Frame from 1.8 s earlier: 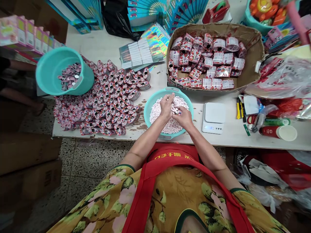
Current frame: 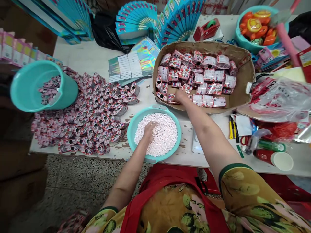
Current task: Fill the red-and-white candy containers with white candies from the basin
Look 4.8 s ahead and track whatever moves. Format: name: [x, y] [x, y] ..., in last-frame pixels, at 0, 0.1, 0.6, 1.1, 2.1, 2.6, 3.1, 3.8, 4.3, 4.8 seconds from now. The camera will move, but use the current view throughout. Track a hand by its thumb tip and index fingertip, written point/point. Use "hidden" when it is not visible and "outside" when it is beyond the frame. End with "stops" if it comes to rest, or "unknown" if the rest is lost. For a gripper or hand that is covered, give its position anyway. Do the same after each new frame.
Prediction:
red-and-white candy container: [174, 99] [174, 99] [172, 122] [159, 133] [159, 129] [155, 129] [155, 133] [207, 156] [227, 164] [226, 165]
left hand: [157, 122]/[156, 124] [150, 120]/[152, 124] [147, 118]/[148, 123] [145, 118]/[147, 125] [152, 116]/[152, 120] [149, 115]/[148, 121] [142, 114]/[143, 119] [190, 134]/[193, 136] [207, 133]/[210, 135] [194, 124]/[196, 125]

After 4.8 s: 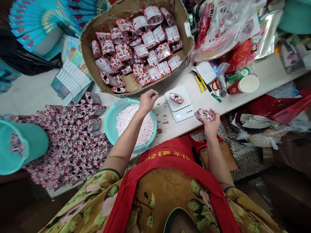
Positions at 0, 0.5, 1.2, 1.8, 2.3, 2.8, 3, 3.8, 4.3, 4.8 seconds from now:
red-and-white candy container: [176, 98] [179, 99] [94, 122] [96, 125] [96, 125] hidden hidden hidden hidden hidden
red-and-white candy container: [205, 115] [204, 109] [179, 97] [179, 97] [183, 99] [97, 118] [95, 122] [102, 116] stops
red-and-white candy container: [154, 74] [154, 74] [154, 74] [154, 74] [154, 74] [154, 74] [153, 70] [162, 88] [168, 46] outside
left hand: [157, 97]/[158, 97] [177, 101]/[181, 95] [101, 120]/[93, 122] [133, 112]/[134, 110] [177, 102]/[182, 97] [102, 119]/[94, 116] [97, 124]/[90, 121] [125, 126]/[122, 122] [135, 121]/[131, 120] [135, 120]/[132, 119]
right hand: [200, 116]/[210, 110] [198, 110]/[208, 104] [190, 100]/[199, 95] [199, 111]/[203, 109] [194, 98]/[198, 95] [157, 75]/[152, 68] [153, 73]/[153, 64] [161, 89]/[165, 80] [167, 44]/[175, 41] outside

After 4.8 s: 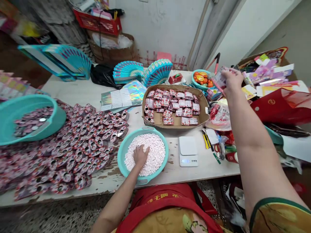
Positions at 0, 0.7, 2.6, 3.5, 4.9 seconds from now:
red-and-white candy container: [222, 78] [97, 185] [162, 162] [145, 153] [151, 150]
left hand: [147, 148]/[143, 146] [146, 148]/[144, 148] [138, 142]/[140, 146] [138, 137]/[139, 143] [144, 133]/[147, 142]
right hand: [222, 72]/[227, 72] [102, 188]/[101, 172] [155, 168]/[159, 158] [140, 159]/[142, 152] [145, 155]/[147, 148]

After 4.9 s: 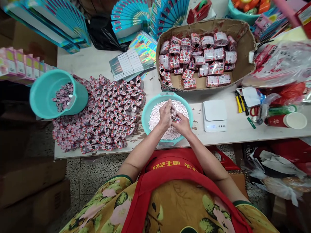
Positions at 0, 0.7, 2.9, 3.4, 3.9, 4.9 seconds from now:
red-and-white candy container: [175, 117] [185, 120] [220, 110] stops
red-and-white candy container: hidden hidden hidden hidden [241, 53] [172, 118]
left hand: [167, 97]/[171, 108] [154, 97]/[158, 107] [171, 114]/[169, 113] [154, 107]/[159, 111] [161, 109]/[163, 111] [161, 100]/[162, 107]
right hand: [170, 122]/[171, 115] [180, 124]/[183, 116] unknown

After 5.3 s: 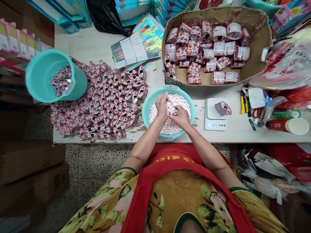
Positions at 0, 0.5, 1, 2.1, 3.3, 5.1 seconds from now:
red-and-white candy container: [174, 111] [176, 111] [177, 111] [191, 128] [222, 109] [138, 127]
red-and-white candy container: [218, 78] [218, 78] [218, 78] [218, 78] [218, 78] [215, 66]
left hand: [167, 90]/[167, 100] [171, 90]/[170, 100] [172, 89]/[173, 100] [172, 113]/[172, 114] unknown
right hand: [170, 115]/[171, 109] [171, 114]/[174, 109] [173, 115]/[175, 109] [187, 134]/[188, 124] [226, 114]/[237, 110] [211, 66]/[220, 61]

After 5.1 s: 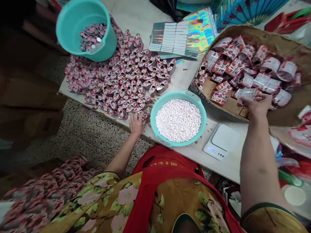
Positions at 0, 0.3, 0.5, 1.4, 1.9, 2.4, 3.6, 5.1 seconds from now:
red-and-white candy container: [248, 96] [218, 121] [208, 125] [185, 123] [187, 121] [188, 119] [218, 135] [233, 141]
left hand: [145, 121]/[141, 114] [173, 115]/[169, 108] [187, 115]/[181, 109] [188, 108]/[185, 110] [194, 105]/[188, 106] [198, 106]/[192, 105] [185, 101]/[181, 105] unknown
right hand: [244, 95]/[256, 95] [215, 124]/[225, 119] [204, 126]/[212, 121] [180, 126]/[183, 119] [181, 123]/[185, 117] [183, 123]/[186, 116] [214, 136]/[220, 130] unknown

